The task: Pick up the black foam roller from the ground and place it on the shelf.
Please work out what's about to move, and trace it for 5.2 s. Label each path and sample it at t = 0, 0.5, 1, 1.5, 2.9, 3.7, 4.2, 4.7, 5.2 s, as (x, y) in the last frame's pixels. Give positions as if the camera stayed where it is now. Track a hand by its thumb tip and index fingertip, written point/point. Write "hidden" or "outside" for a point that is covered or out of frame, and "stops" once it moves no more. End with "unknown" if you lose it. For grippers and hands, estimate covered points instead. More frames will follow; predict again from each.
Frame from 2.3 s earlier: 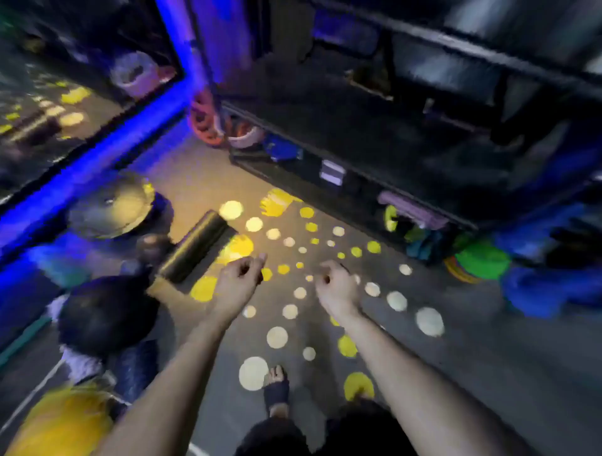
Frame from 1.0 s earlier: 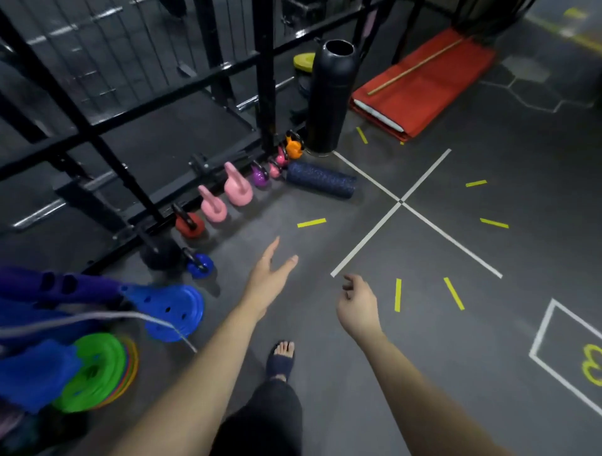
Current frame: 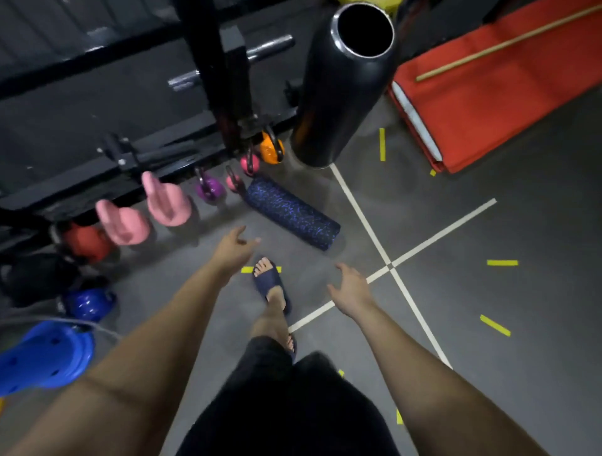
black foam roller with blue speckles: (293, 212) (289, 210) (288, 225) (156, 249) outside outside outside stops
left hand: (262, 239)/(248, 226) (283, 226)/(281, 224) (281, 223)/(283, 231) (119, 299)/(119, 306) unknown
right hand: (328, 285)/(340, 267) (310, 225)/(324, 216) (305, 210)/(312, 225) (168, 271)/(179, 275) outside outside outside outside outside

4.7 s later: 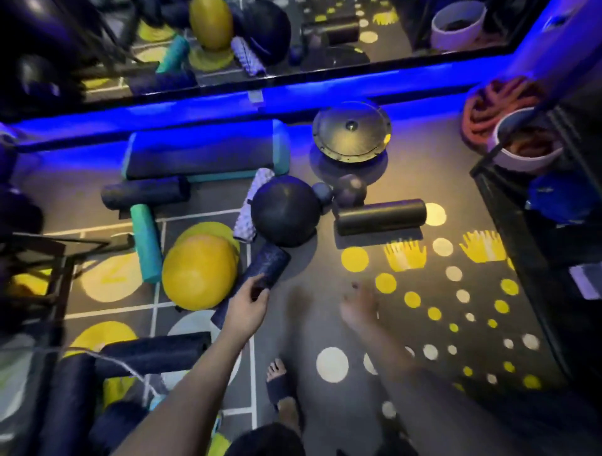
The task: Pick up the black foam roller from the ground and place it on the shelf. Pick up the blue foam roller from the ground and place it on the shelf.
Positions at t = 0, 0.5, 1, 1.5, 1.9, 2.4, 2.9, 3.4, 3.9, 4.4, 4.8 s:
black foam roller with blue speckles: (256, 280) (262, 275) (277, 282) (396, 279) (411, 266) (410, 244) (505, 386) stops
smooth black foam roller: (381, 217) (381, 217) (381, 217) (381, 217) (381, 217) (381, 217) (381, 217) (375, 216) (386, 245) (414, 273) (425, 304)
left hand: (267, 294)/(265, 282) (276, 280)/(254, 261) (295, 271)/(283, 265) (412, 266)/(409, 253) (382, 282)/(389, 279) (339, 254)/(344, 245) (360, 251)/(365, 243) (345, 228)/(338, 221) (352, 236)/(343, 234) (390, 292)/(393, 273) (408, 321)/(412, 304)
right hand: (341, 300)/(352, 289) (283, 278)/(288, 281) (307, 262)/(299, 265) (412, 276)/(418, 276) (451, 293)/(463, 290) (372, 250)/(380, 239) (385, 255)/(389, 253) (358, 233)/(363, 217) (379, 243)/(382, 246) (415, 287)/(425, 284) (423, 328)/(433, 329)

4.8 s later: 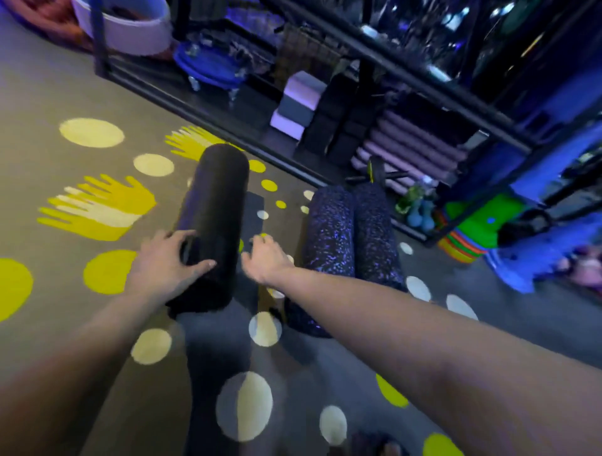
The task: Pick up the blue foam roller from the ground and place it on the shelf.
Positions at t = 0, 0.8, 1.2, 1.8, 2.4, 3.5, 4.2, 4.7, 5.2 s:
smooth black foam roller: (212, 226) (297, 232) stops
large black medicine ball: hidden hidden hidden hidden outside (110, 141) (134, 129) stops
left hand: (220, 263)/(196, 236) (109, 306)/(127, 286) unknown
right hand: (247, 253)/(257, 245) (218, 259)/(214, 248) outside outside outside outside outside outside outside

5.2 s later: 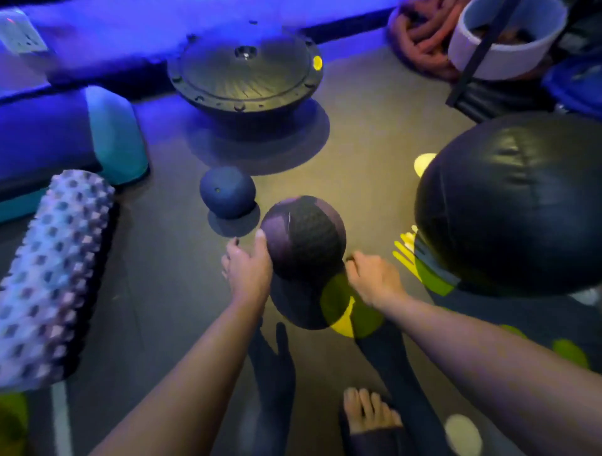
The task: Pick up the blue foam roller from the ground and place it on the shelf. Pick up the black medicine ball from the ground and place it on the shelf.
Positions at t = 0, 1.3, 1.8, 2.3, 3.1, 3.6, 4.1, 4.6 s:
purple and black medicine ball: (303, 237) (430, 429) (462, 353) (432, 331) (394, 285) (433, 268) (453, 279) (438, 275)
small blue ball: (228, 192) (228, 192) (228, 192) (228, 192) (228, 192) (227, 187) (255, 192) (301, 217)
left hand: (259, 232)/(236, 237) outside (511, 445)/(491, 426) (426, 324)/(419, 324) (371, 264)/(357, 256) (261, 181)/(237, 163) (336, 240)/(324, 205) (295, 199)/(279, 197)
right hand: (350, 260)/(356, 268) outside outside (507, 381)/(528, 336) (416, 315)/(447, 263) (372, 252)/(392, 210) (395, 229)/(404, 225) (413, 246)/(426, 239)

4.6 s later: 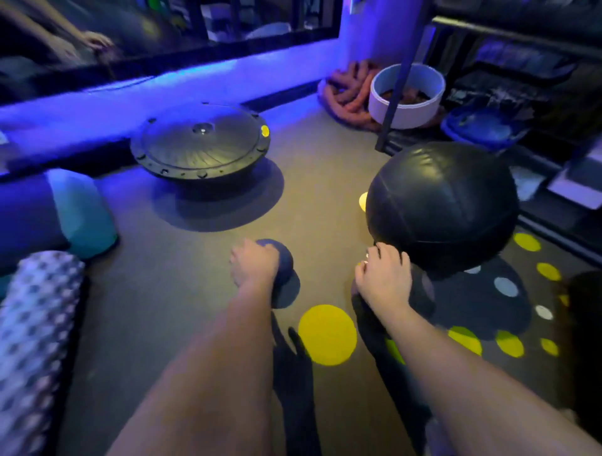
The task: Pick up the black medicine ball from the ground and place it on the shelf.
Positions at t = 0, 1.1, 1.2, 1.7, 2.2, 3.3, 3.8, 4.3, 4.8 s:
purple and black medicine ball: (400, 293) (389, 292) (389, 292) (389, 292) (389, 292) (389, 292) (327, 290) (362, 286) (362, 286)
small blue ball: (270, 262) (279, 250) stops
lavender knobby foam roller: (36, 348) (36, 348) (36, 348) (31, 355) (222, 206) (504, 310) stops
left hand: (262, 248)/(248, 248) (183, 214)/(190, 208) (123, 252)/(130, 242) outside (201, 240)/(196, 240) (383, 285)/(393, 276) (324, 289)/(307, 284) unknown
right hand: (365, 271)/(374, 264) (224, 260)/(236, 250) (179, 281)/(191, 270) outside/(19, 404) (216, 246)/(235, 243) (425, 286)/(422, 272) (373, 314)/(366, 293) unknown

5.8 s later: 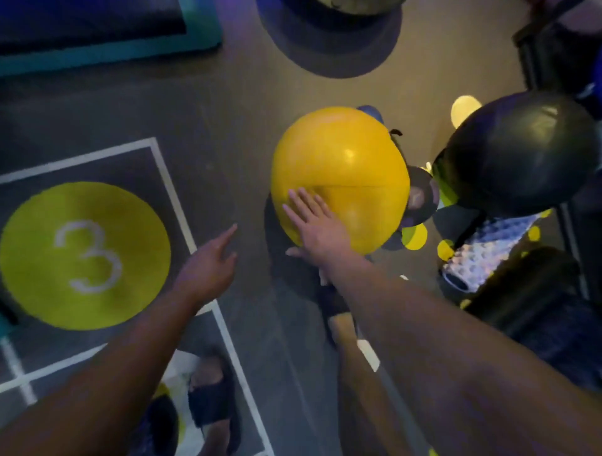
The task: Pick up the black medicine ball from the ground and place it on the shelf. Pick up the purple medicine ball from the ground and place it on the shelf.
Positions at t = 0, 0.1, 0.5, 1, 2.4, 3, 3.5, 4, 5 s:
large yellow ball: (340, 181) (344, 174) (340, 191) (363, 207) stops
black foam roller with blue speckles: outside outside outside outside outside outside outside (77, 193) (236, 319)
left hand: (236, 252)/(236, 222) (269, 242)/(274, 215) (346, 187)/(347, 165) (172, 225)/(189, 215) outside outside outside outside outside/(60, 248)
right hand: (285, 250)/(285, 200) (319, 231)/(306, 179) (354, 208)/(338, 201) (323, 225)/(308, 206) outside outside outside (42, 225)/(75, 209) (113, 308)/(101, 317)

